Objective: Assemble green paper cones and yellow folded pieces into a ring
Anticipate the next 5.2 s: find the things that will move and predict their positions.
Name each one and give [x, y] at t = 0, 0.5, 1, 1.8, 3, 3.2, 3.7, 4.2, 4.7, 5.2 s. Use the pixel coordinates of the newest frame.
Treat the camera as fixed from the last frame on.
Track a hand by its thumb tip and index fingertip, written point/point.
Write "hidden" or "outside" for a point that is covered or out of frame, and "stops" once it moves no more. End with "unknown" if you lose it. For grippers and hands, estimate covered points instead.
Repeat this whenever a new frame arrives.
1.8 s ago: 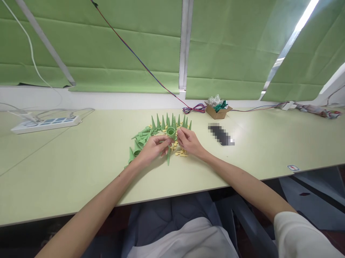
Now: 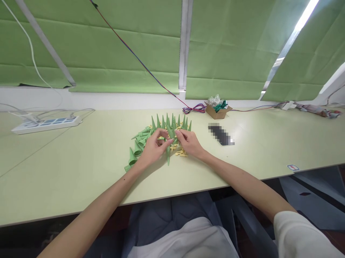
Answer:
left hand: [175, 140]/[169, 139] [170, 133]/[171, 148] [176, 144]/[169, 147] [175, 140]/[173, 147] [175, 141]/[169, 144] [175, 139]/[171, 137] [170, 132]/[171, 149] [176, 142]/[170, 149] [177, 144]/[172, 147] [176, 142]/[174, 149]

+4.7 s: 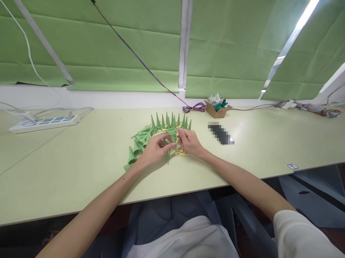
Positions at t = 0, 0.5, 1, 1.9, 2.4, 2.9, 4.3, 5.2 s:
left hand: [177, 143]/[171, 146] [175, 142]/[173, 148] [170, 133]/[174, 146] [175, 144]/[170, 144] [175, 141]/[171, 139] [173, 137]/[171, 135] [174, 138]/[168, 147] [173, 136]/[171, 144]

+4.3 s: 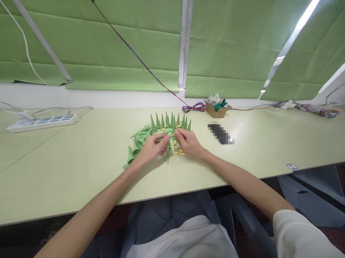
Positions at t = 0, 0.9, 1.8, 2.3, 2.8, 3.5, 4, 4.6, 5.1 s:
left hand: [174, 138]/[168, 147] [173, 136]/[171, 144] [174, 140]/[166, 145] [168, 131]/[168, 143] [170, 135]/[169, 149] [176, 143]/[168, 146] [171, 138]/[175, 150] [172, 137]/[173, 145] [170, 137]/[170, 145]

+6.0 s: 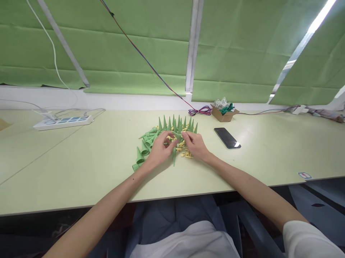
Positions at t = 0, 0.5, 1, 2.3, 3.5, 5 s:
green paper cone: [178, 137] [179, 139] [181, 143] [180, 144] [176, 137] [176, 142]
left hand: [179, 139]/[177, 139] [180, 135]/[178, 150] [183, 142]/[178, 151] [180, 137]/[180, 147] [179, 137]/[177, 145] [179, 137]/[175, 150]
right hand: [182, 132]/[189, 142] [182, 133]/[187, 143] [183, 133]/[187, 145] [181, 135]/[187, 145] [176, 140]/[186, 147] [171, 148]/[185, 153]

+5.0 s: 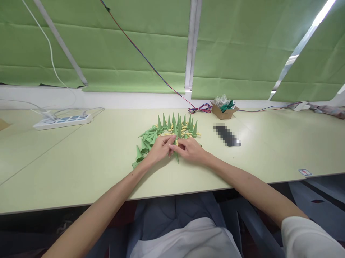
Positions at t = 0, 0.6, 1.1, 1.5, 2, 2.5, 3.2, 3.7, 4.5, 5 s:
left hand: [178, 136]/[175, 149] [180, 137]/[177, 145] [183, 144]/[175, 147] [181, 146]/[175, 148] [179, 146]/[173, 147] [178, 146]/[172, 147] [179, 144]/[175, 142] [179, 138]/[170, 147] [180, 142]/[173, 151] [180, 143]/[179, 147]
right hand: [171, 146]/[184, 151] [172, 144]/[184, 149] [183, 128]/[189, 142] [182, 130]/[189, 141] [181, 131]/[189, 141] [180, 131]/[189, 140] [186, 142]/[186, 146] [186, 149]/[185, 151] [184, 146]/[185, 150] [184, 140]/[185, 143]

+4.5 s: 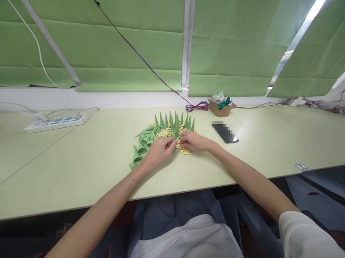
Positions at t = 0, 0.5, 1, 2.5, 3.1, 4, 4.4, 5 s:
green paper cone: hidden hidden hidden [172, 141] [169, 138] [165, 132] [166, 134] [167, 135]
small yellow folded piece: hidden [180, 139] [179, 137] [181, 130] [179, 132] [174, 135] [174, 138] [173, 139]
left hand: [177, 141]/[170, 150] [177, 142]/[176, 146] [176, 142]/[178, 143] [178, 142]/[174, 146] [176, 138]/[170, 146] [171, 132]/[170, 137] [172, 133]/[172, 135] [174, 134]/[172, 136]
right hand: [182, 145]/[183, 149] [181, 139]/[183, 142] [179, 137]/[181, 140] [180, 130]/[181, 132] [178, 132]/[178, 133] [176, 135]/[177, 137] [174, 138]/[176, 139] [174, 139]/[177, 141]

